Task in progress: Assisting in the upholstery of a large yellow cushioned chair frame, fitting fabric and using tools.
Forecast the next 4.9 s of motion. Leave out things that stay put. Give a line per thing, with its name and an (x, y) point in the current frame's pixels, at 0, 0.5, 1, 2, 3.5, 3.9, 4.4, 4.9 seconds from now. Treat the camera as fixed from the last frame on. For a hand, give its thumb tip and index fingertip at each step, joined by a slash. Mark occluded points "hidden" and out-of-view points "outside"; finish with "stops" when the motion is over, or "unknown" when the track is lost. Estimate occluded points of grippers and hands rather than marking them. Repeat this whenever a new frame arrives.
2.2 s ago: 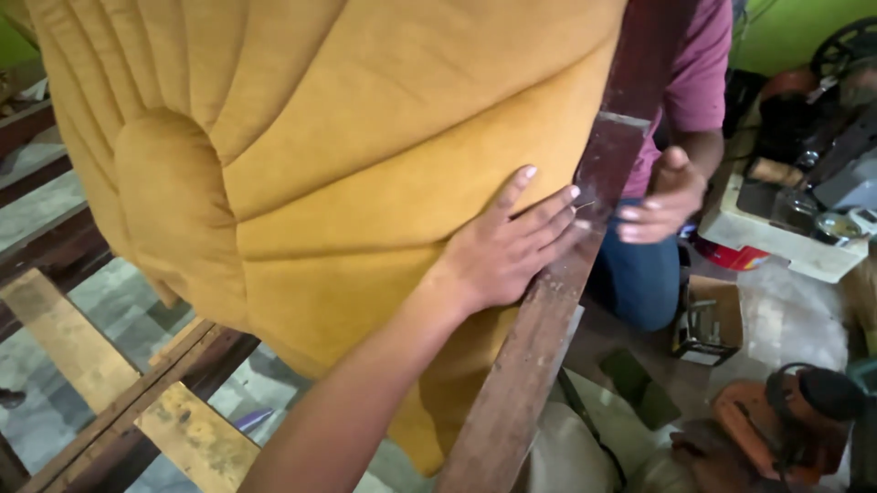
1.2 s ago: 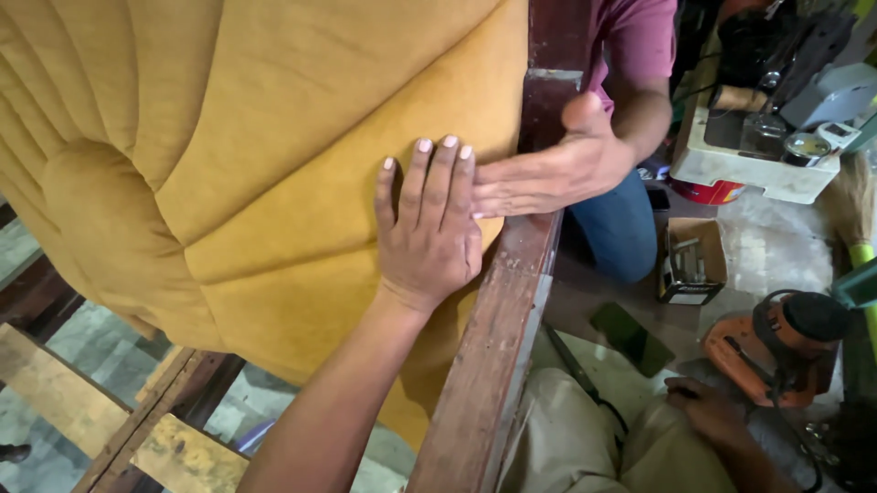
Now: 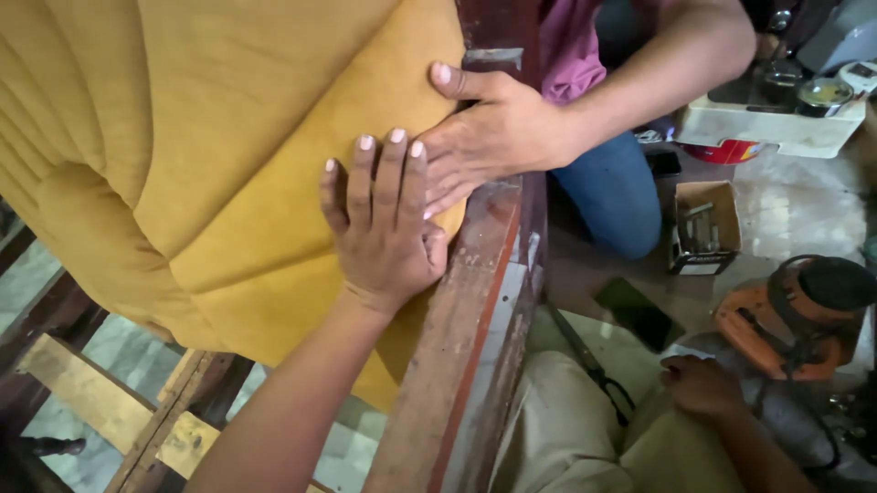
yellow upholstered cushion panel: (254, 192) (285, 227) (283, 218) (269, 216) (274, 211) (271, 210) (276, 191) (283, 177)
left hand: (419, 212)/(411, 145) (420, 219)/(412, 156) (421, 218)/(410, 157) (419, 205)/(410, 154) (452, 214)/(451, 187) (456, 216)/(447, 191) (456, 215)/(455, 180) (457, 213)/(459, 177)
right hand: (662, 378)/(663, 365) (525, 362)/(516, 348) (481, 364)/(478, 345) (481, 377)/(471, 361) (472, 391)/(461, 356) (477, 379)/(465, 353) (495, 403)/(497, 389) (594, 348)/(585, 337)

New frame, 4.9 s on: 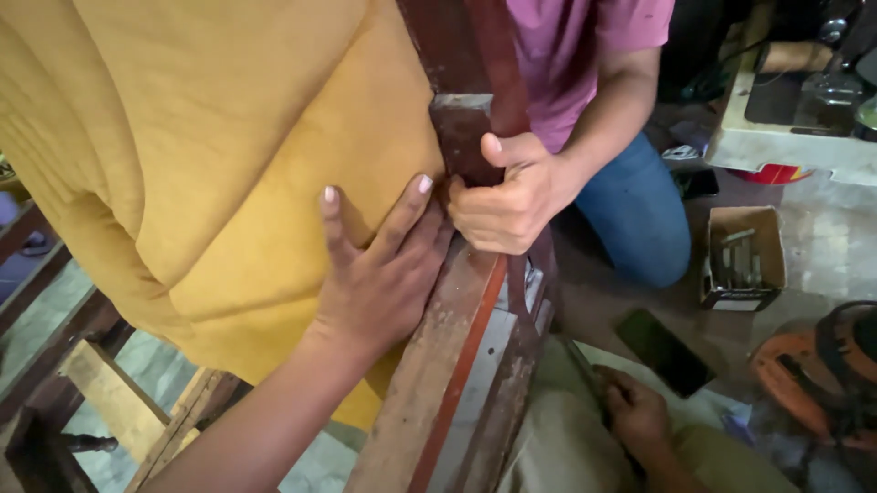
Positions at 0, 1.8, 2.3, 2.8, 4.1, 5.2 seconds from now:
yellow upholstered cushion panel: (240, 219) (267, 301) (259, 307) (248, 316) (220, 266) (229, 249)
right hand: (607, 384)/(599, 370) (562, 396)/(549, 401) (576, 390)/(565, 390) (581, 406)/(575, 407) unknown

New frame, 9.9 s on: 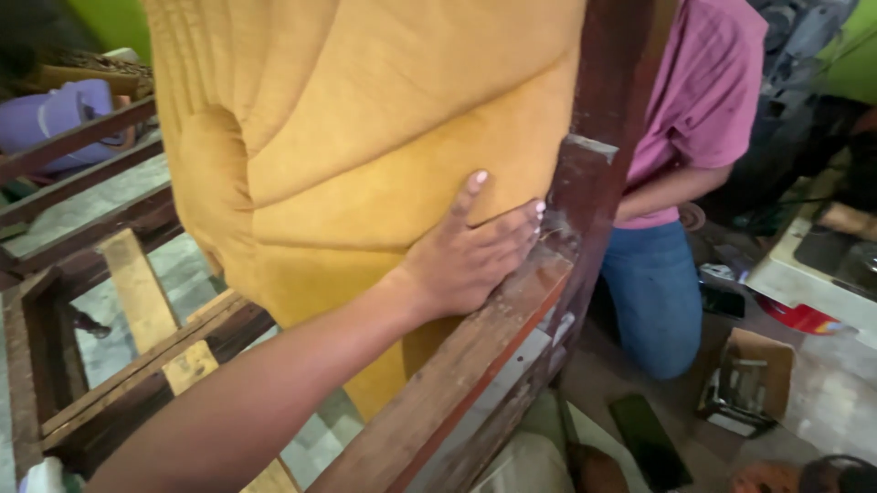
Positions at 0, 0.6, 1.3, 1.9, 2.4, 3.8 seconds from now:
left hand: (505, 265)/(527, 231) (513, 263)/(529, 235) (514, 264)/(528, 241) (516, 262)/(525, 246) (519, 263)/(529, 252) (522, 258)/(542, 236)

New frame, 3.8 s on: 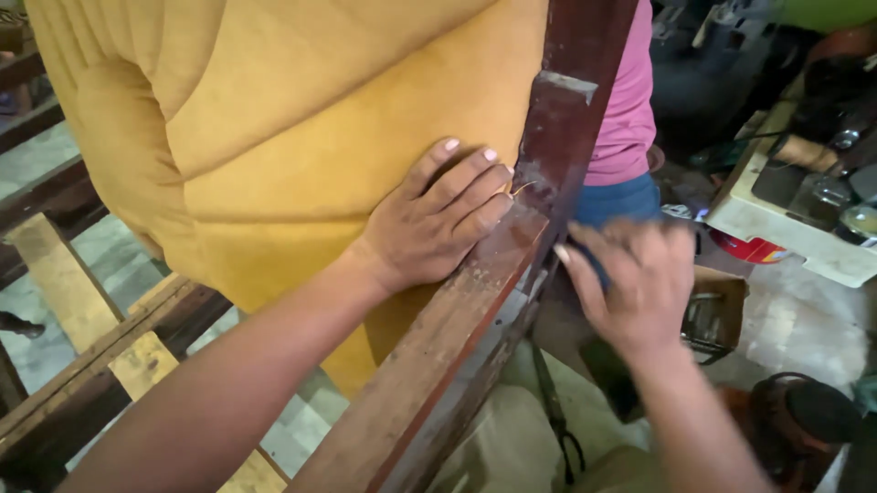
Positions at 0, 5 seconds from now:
yellow upholstered cushion panel: (295, 144) (272, 154)
left hand: (481, 218)/(501, 192) (468, 205)/(473, 181)

